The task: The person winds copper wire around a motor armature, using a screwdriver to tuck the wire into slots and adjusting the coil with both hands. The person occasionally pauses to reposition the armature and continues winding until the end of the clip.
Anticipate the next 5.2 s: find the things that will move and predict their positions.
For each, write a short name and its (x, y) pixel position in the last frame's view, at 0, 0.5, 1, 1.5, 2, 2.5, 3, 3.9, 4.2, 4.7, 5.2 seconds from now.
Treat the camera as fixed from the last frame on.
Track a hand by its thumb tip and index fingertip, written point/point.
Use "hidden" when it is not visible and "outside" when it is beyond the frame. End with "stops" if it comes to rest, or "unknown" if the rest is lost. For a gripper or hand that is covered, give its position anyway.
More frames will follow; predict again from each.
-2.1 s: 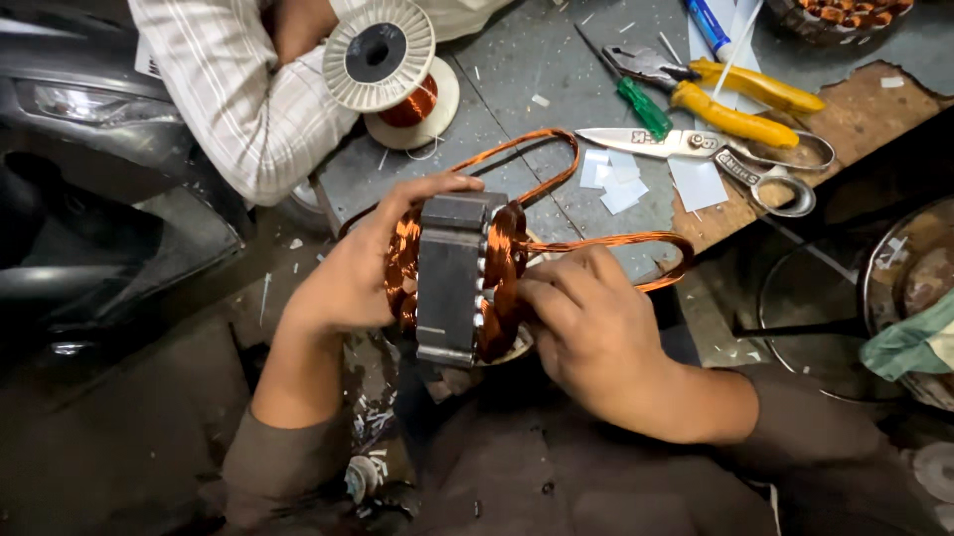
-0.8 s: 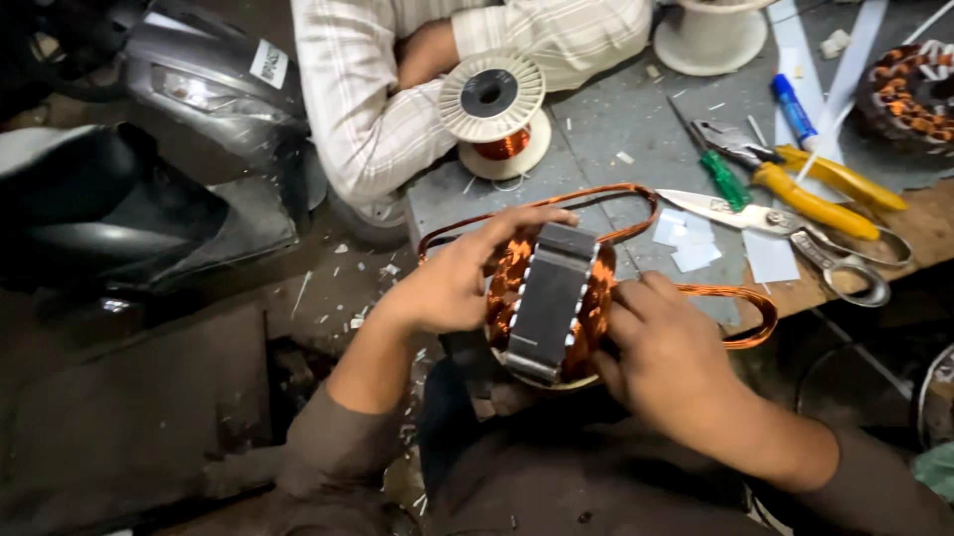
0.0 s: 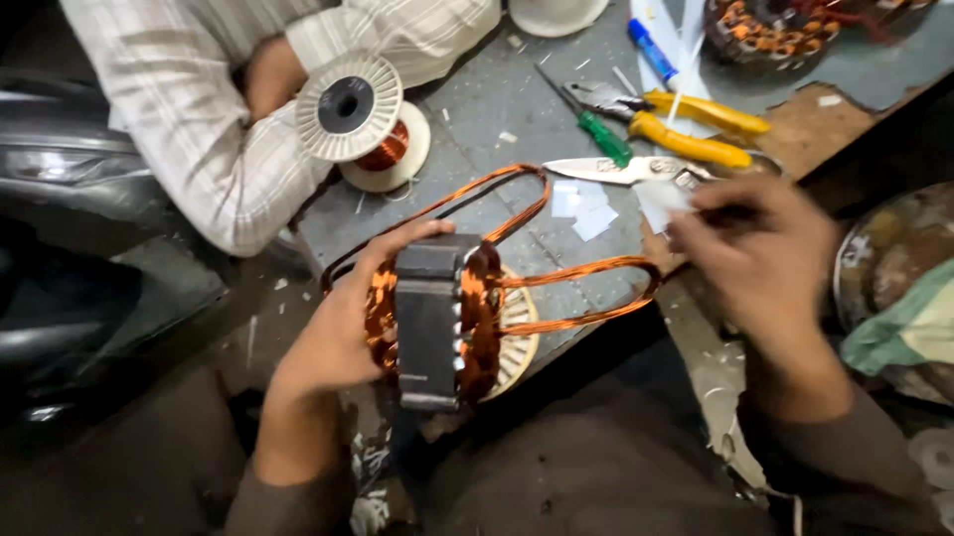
motor stator with copper windings: (432, 320) (421, 322) (427, 319) (416, 317) (452, 320) (447, 323) (435, 328) (428, 338) (431, 337) (429, 328) (429, 328)
small white insulation paper piece: (592, 213) (592, 213) (592, 213) (592, 213) (592, 213) (592, 213) (592, 213) (592, 213) (592, 213) (592, 213) (553, 411)
left hand: (441, 349)/(431, 231) (435, 355)/(422, 221) (404, 316)/(393, 292) (405, 308)/(400, 279) (410, 297)/(383, 292) (432, 337)/(403, 337) (412, 348)/(410, 328) (394, 371)/(398, 352) (438, 391)/(411, 347) (414, 450)/(391, 418) (539, 416)/(535, 405)
right hand: (674, 209)/(694, 194) (647, 294)/(597, 283) (512, 355)/(509, 333) (495, 356)/(492, 304) (513, 331)/(493, 311) (491, 347)/(474, 306) (493, 346)/(487, 306) (480, 347)/(501, 321) (501, 363)/(496, 333) (617, 315)/(613, 263) (586, 422)/(584, 410)

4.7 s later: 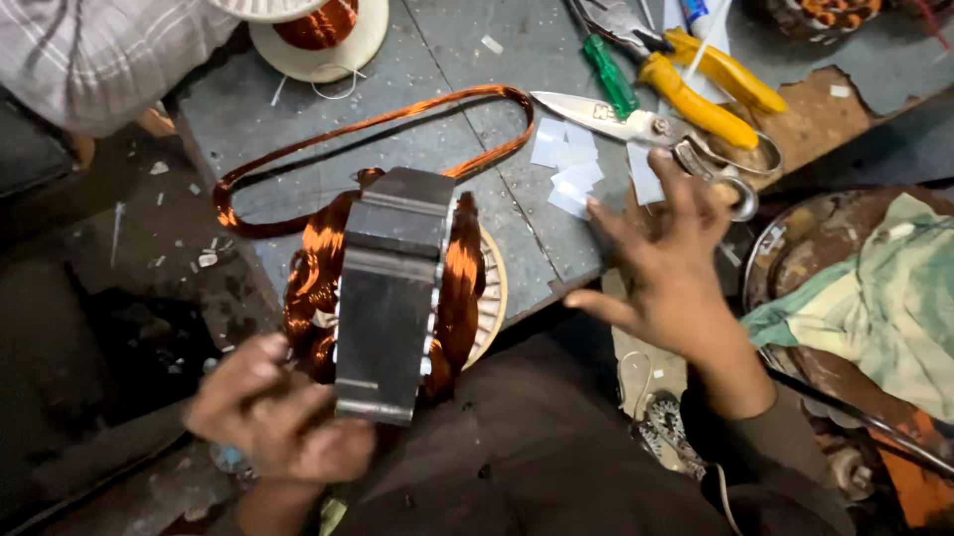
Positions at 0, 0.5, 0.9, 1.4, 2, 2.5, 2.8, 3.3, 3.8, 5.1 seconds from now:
motor stator with copper windings: (388, 295) (388, 295) (388, 295) (388, 295) (390, 283) (385, 271) (397, 269) (411, 259) (468, 253) (484, 236)
small white insulation paper piece: (575, 180) (521, 383) (505, 383) (486, 392) hidden hidden hidden hidden hidden hidden
left hand: (352, 417)/(325, 376) (499, 383)/(497, 371) (483, 395)/(473, 357) (440, 410)/(419, 399) (390, 329)/(339, 297) (399, 336)/(361, 269) (406, 329)/(383, 271) (413, 317)/(379, 274) (465, 321)/(415, 279) (393, 252)/(395, 214)
right hand: (599, 281)/(614, 224) (549, 394)/(550, 382) (516, 395)/(508, 367) (496, 389)/(491, 366) (477, 314)/(482, 285) (479, 314)/(489, 280) (475, 308)/(487, 277) (488, 285)/(485, 257) (520, 285)/(519, 269) (523, 225)/(534, 177)

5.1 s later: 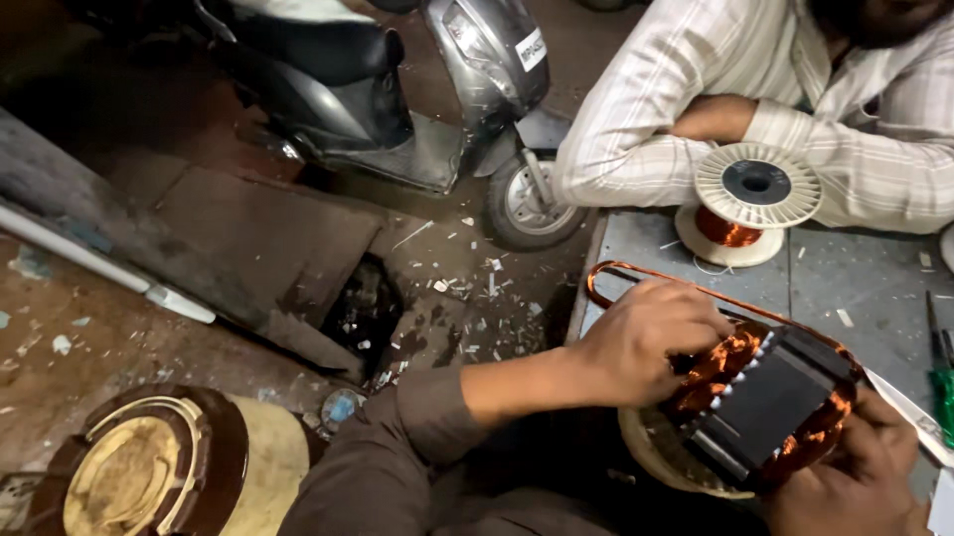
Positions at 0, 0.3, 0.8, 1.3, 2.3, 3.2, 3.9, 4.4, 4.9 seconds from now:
motor stator with copper windings: (768, 405) (776, 408) (777, 416) (696, 384) (690, 384) (725, 397) (773, 413) (710, 419) (646, 388)
left hand: (672, 365)/(706, 345) (695, 387)/(706, 362) (687, 393)/(712, 360) (635, 368)/(693, 347) (669, 356)/(697, 326) (669, 355)/(688, 340) (710, 359)/(726, 328) (716, 370)/(757, 341) (709, 358)/(727, 319)
right hand: (774, 421)/(815, 396) (767, 423)/(794, 378) (761, 415)/(803, 379) (770, 393)/(786, 384) (756, 411)/(782, 364) (774, 421)/(785, 366) unknown

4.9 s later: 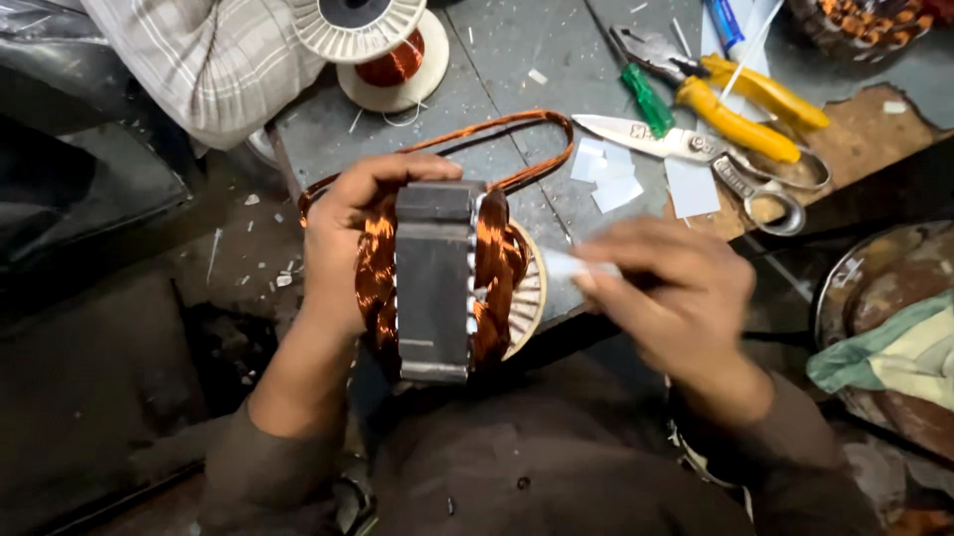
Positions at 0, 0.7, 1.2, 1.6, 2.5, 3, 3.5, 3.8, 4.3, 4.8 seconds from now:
motor stator with copper windings: (438, 281) (436, 272) (434, 275) (436, 283) (436, 269) (440, 274) (462, 229) (494, 219) (510, 230) (507, 235)
left hand: (446, 221)/(435, 167) (453, 207)/(447, 178) (445, 235)/(441, 182) (444, 238)/(441, 180) (443, 213)/(432, 169) (418, 272)/(415, 248) (464, 344)/(421, 258) (470, 331)/(425, 298) (508, 344)/(445, 308) (463, 358)/(440, 318)
right hand: (579, 266)/(586, 241) (524, 249)/(529, 228) (521, 245)/(530, 225) (542, 213)/(548, 189) (518, 225)/(541, 202) (525, 257)/(534, 243) (496, 326)/(493, 298) (540, 241)/(521, 231) (536, 336)/(574, 278) (572, 328)/(581, 276)

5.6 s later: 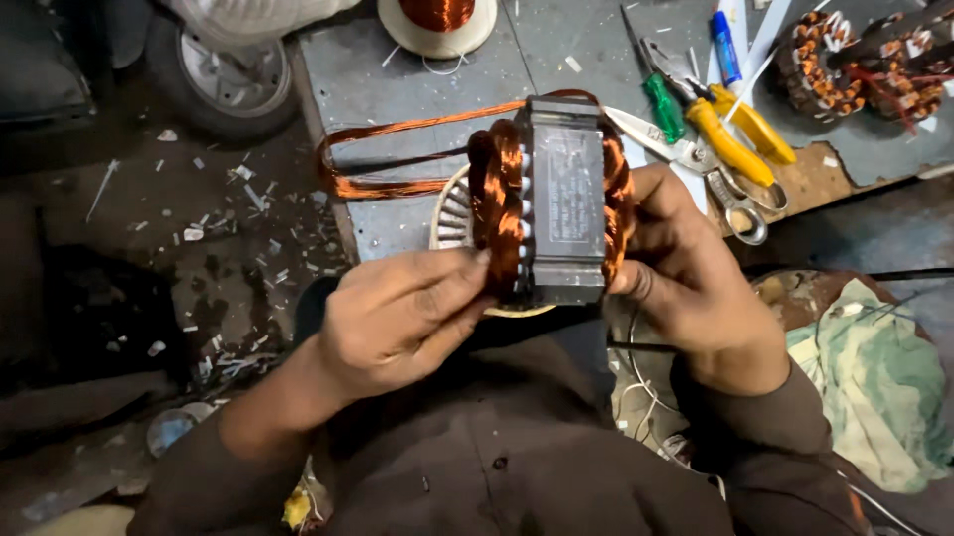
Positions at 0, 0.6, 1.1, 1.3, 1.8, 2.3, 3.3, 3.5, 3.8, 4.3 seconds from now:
motor stator with copper windings: (552, 203) (545, 208) (547, 195) (547, 195) (547, 195) (559, 214) (471, 229) (457, 232) (438, 233) (465, 224)
green-handled screwdriver: (653, 79) (653, 79) (653, 79) (653, 79) (653, 79) (653, 79) (796, 175) (636, 320) (611, 315) (598, 320)
left hand: (473, 306)/(471, 268) (470, 311)/(481, 258) (525, 510)/(602, 304) (534, 500)/(609, 308) (529, 321)/(451, 232) (488, 290)/(465, 252) (417, 277)/(419, 215) (426, 279)/(414, 232) (419, 288)/(409, 253) (439, 285)/(439, 247)
right hand: (606, 278)/(601, 209) (586, 291)/(599, 259) (560, 427)/(587, 346) (564, 422)/(576, 351) (573, 338)/(621, 244) (539, 300)/(590, 277) (787, 224)/(790, 194) (655, 335)/(653, 301) (625, 338)/(620, 304) (614, 355)/(598, 323)

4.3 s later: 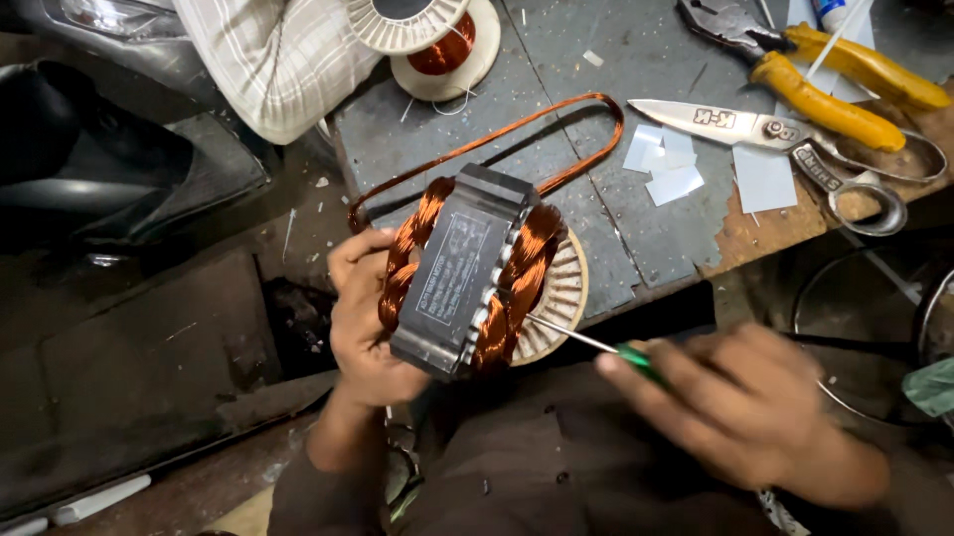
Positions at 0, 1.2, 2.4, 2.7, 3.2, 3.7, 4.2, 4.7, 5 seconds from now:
motor stator with copper windings: (465, 272) (481, 264) (486, 284) (485, 256) (514, 255) stops
long copper wire coil loop: (484, 161) (484, 161) (484, 161) (484, 161) (484, 161) (508, 150) (384, 115) (338, 174) (316, 160)
green-handled screwdriver: (619, 351) (693, 343) (583, 276) (747, 315) (903, 110) (771, 96) (771, 102) (635, 217) hidden
left hand: (456, 329)/(448, 295) (507, 317)/(485, 249) (467, 301)/(450, 262) (480, 354)/(450, 255) (439, 333)/(399, 278) (478, 171)/(467, 146) (320, 164)/(342, 144) (321, 212)/(308, 182) (319, 228)/(316, 217)
right hand: (654, 386)/(614, 357) (695, 359)/(724, 338) (581, 295)/(602, 285) (752, 304)/(771, 289) outside (760, 112)/(779, 94) (734, 115)/(737, 65) (334, 163)/(295, 155) (314, 226)/(285, 214)

